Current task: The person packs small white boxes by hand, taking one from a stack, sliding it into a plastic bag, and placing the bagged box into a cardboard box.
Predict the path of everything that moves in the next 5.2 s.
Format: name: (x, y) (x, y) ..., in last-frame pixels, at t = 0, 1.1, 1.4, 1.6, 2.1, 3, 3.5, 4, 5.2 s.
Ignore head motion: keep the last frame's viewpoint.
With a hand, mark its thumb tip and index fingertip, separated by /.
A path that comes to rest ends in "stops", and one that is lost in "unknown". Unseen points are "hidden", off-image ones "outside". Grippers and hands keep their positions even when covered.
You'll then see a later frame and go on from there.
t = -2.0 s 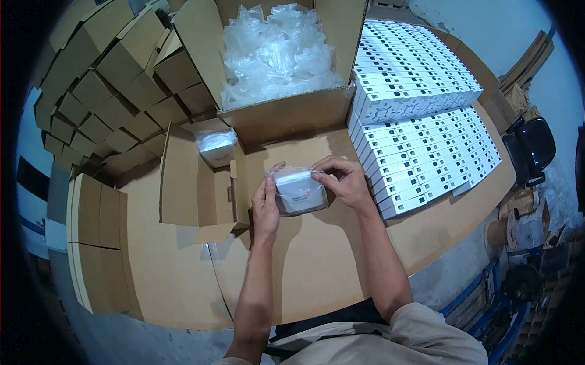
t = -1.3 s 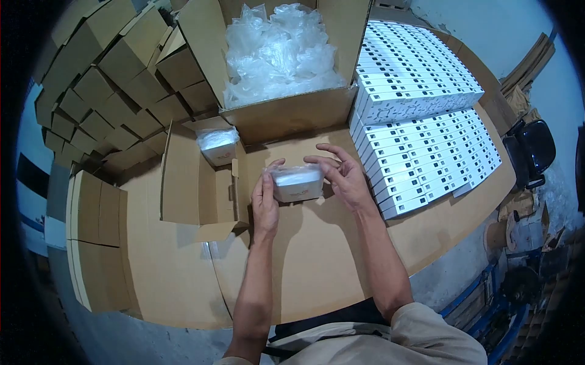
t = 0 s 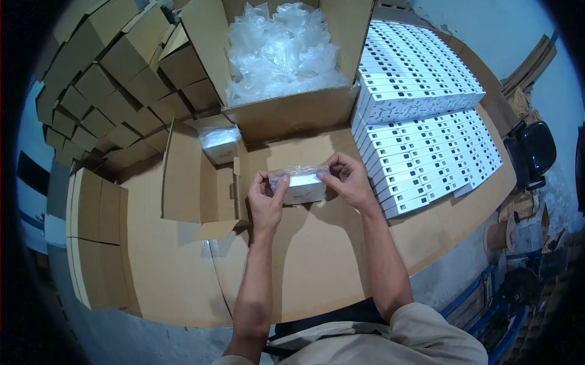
small white box in clear plastic bag: (301, 187) (303, 188) (305, 183) (307, 185) (305, 186) (281, 152) (216, 136) (209, 147) (221, 150)
left hand: (286, 176)/(279, 179) (285, 178)/(269, 171) (305, 191)/(305, 181) (302, 188)/(302, 177) (297, 188)/(290, 175) (303, 257)/(284, 227) (298, 276)/(279, 248) (297, 276)/(278, 248) (305, 221)/(285, 194)
right hand: (319, 176)/(321, 173) (315, 190)/(310, 177) (316, 187)/(312, 173) (317, 187)/(313, 175) (318, 189)/(314, 171) (306, 158)/(308, 145) (238, 138)/(235, 125) (228, 150)/(218, 142) (273, 182)/(266, 148)

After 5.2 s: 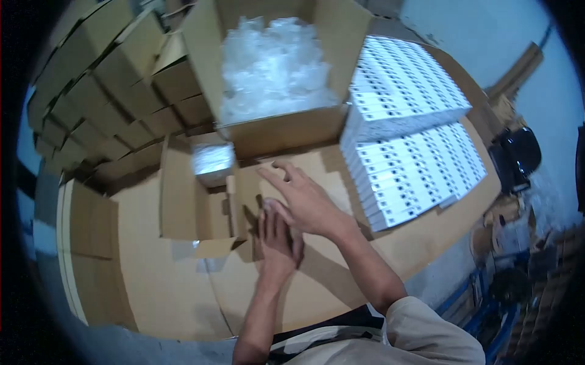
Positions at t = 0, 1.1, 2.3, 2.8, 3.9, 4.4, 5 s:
small white box with red logo: (449, 201) (449, 201) (433, 240) (361, 239) (294, 170) (292, 176) (292, 175)
left hand: (299, 236)/(279, 210) (294, 192)/(281, 173) (296, 196)/(284, 176) (287, 190)/(282, 179) (279, 184)/(271, 167) (274, 189)/(271, 175) (269, 189)/(261, 167)
right hand: (270, 201)/(263, 168) (459, 214)/(466, 197) (438, 246)/(446, 235) (370, 245)/(377, 229) (308, 182)/(312, 168) (308, 184)/(311, 165) (326, 183)/(324, 159)

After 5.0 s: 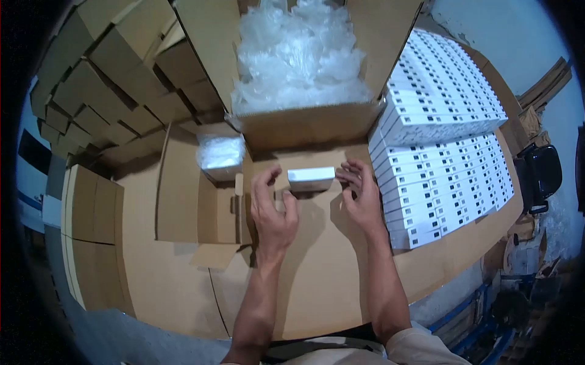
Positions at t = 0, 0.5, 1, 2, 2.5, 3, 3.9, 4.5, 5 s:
clear plastic bag: hidden hidden (318, 43) (318, 207) (316, 229) (320, 225) (307, 226) (320, 230) (313, 235)
left hand: (282, 194)/(275, 169) (334, 66)/(329, 52) (318, 43)/(317, 41) (316, 210)/(301, 192) (312, 216)/(311, 209) (288, 206)/(286, 208) (276, 208)/(285, 210) (291, 213)/(294, 213) (279, 206)/(283, 209)
right hand: (348, 190)/(350, 162) (346, 187)/(349, 165) (344, 187)/(348, 166) (342, 226)/(348, 206) (329, 220)/(329, 214) (346, 203)/(346, 210) (327, 216)/(331, 213) (346, 204)/(345, 204) (336, 209)/(339, 204)

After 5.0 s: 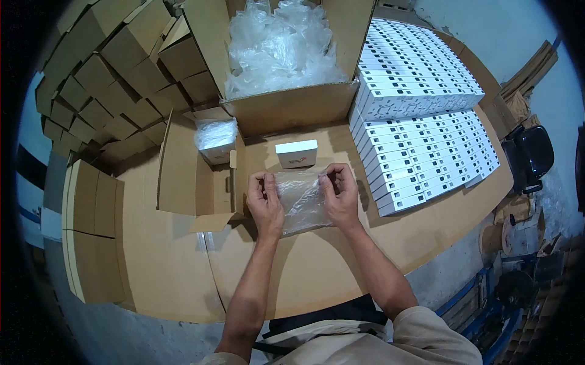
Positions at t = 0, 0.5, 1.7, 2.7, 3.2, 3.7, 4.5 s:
left hand: (269, 174)/(273, 179) (275, 176)/(276, 178) (309, 195)/(293, 176) (307, 195)/(293, 177) (300, 194)/(288, 178) (304, 197)/(294, 178) (311, 206)/(303, 185)
right hand: (321, 176)/(324, 172) (336, 164)/(328, 168) (317, 183)/(319, 176) (316, 186)/(319, 179) (312, 191)/(314, 185) (314, 190)/(314, 181) (309, 199)/(309, 187)

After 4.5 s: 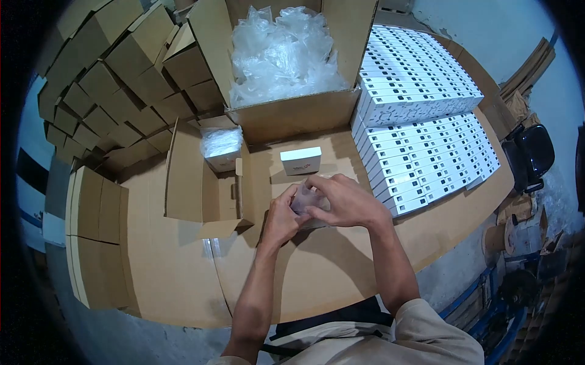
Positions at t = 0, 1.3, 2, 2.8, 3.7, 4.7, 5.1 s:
small white box with red logo: (302, 161) (302, 161) (310, 148) (311, 152) (311, 166) (300, 172) (301, 182)
clear plastic bag: (310, 204) (310, 193) (304, 188) (304, 189) (305, 186) (299, 189) (299, 190)
left hand: (316, 212)/(308, 191) (314, 206)/(303, 190) (309, 200)/(297, 189) (305, 200)/(292, 185) (309, 201)/(297, 186) (277, 180)/(288, 178) (272, 178)/(288, 177)
right hand: (314, 205)/(314, 193) (354, 147)/(347, 143) (326, 155)/(333, 142) (335, 159)/(343, 154) (333, 161)/(339, 152) (311, 186)/(315, 150) (312, 181)/(312, 159)

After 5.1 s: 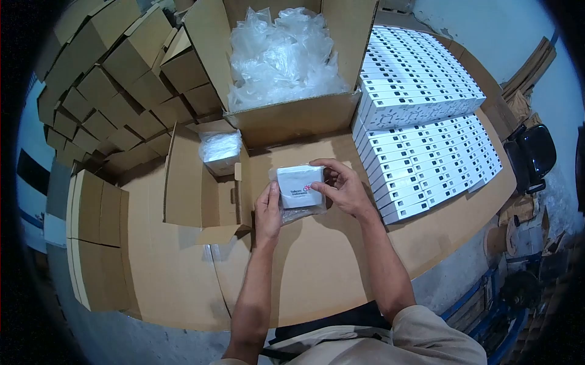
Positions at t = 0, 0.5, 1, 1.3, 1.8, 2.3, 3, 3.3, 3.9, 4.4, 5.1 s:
left hand: (272, 183)/(287, 181) (273, 184)/(288, 182) (266, 183)/(281, 174) (280, 184)/(284, 173) (290, 189)/(289, 186) (285, 184)/(282, 183) (284, 182)/(276, 183) (284, 183)/(276, 182) (293, 191)/(275, 183) (301, 193)/(299, 185) (299, 191)/(285, 176)
right hand: (312, 186)/(312, 163) (318, 180)/(317, 175) (313, 181)/(313, 162) (310, 188)/(310, 170) (314, 185)/(311, 181) (316, 180)/(325, 184) (314, 200)/(307, 185) (312, 197)/(307, 180) (313, 194)/(313, 178) (314, 198)/(312, 181) (319, 194)/(312, 180)

